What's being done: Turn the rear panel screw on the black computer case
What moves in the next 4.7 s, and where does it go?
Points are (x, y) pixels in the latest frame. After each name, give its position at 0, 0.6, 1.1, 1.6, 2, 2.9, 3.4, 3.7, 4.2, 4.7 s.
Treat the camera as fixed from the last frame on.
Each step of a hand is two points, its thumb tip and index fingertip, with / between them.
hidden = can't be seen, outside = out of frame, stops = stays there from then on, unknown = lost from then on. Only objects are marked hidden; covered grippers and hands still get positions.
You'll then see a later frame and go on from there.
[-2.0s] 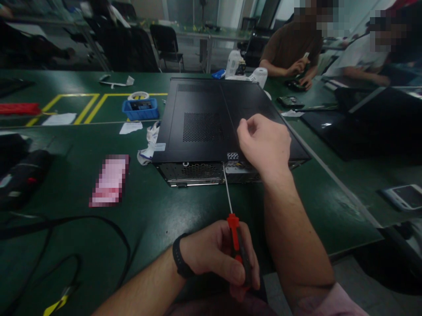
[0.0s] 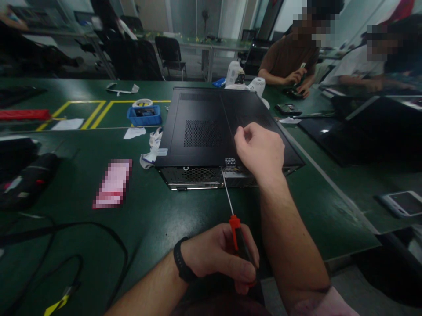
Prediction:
left hand: (252, 277)/(255, 263) (239, 264)/(259, 265) (244, 267)/(249, 262) (241, 262)/(257, 261) (239, 256)/(247, 261) (242, 269)/(245, 259) (242, 266)/(253, 266) (240, 259)/(248, 256) (244, 272)/(254, 262) (239, 277)/(249, 263)

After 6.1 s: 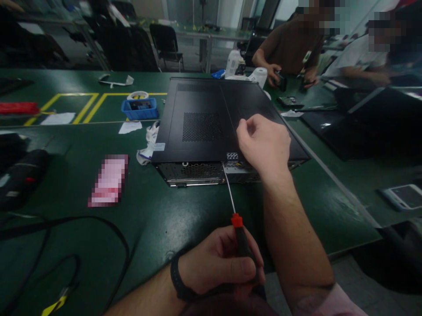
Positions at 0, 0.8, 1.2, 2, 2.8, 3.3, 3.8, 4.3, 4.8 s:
left hand: (251, 267)/(258, 260) (249, 275)/(253, 259) (250, 274)/(264, 263) (251, 265)/(265, 258) (255, 276)/(261, 260) (254, 271)/(267, 260) (257, 282)/(259, 261) (255, 276)/(271, 258) (252, 281)/(255, 260)

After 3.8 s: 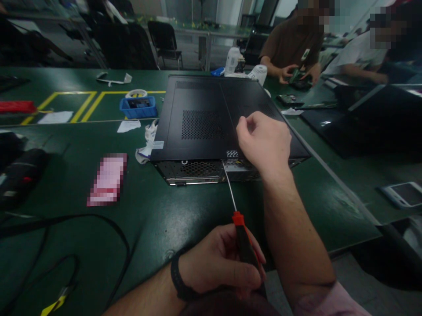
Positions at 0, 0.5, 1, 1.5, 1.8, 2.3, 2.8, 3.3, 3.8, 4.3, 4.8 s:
left hand: (257, 281)/(260, 259) (255, 274)/(271, 256) (252, 279)/(255, 258) (251, 269)/(265, 258) (253, 267)/(252, 255) (251, 278)/(266, 257) (254, 279)/(251, 257) (251, 274)/(258, 260) (252, 267)/(253, 254) (255, 273)/(256, 259) (249, 269)/(266, 260)

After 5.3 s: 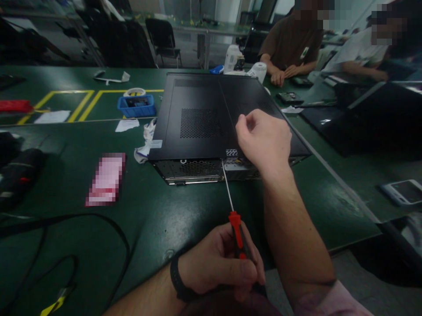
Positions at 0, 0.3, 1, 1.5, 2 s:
left hand: (250, 271)/(251, 259) (247, 269)/(261, 260) (255, 270)/(255, 266) (251, 274)/(262, 263) (251, 271)/(255, 262)

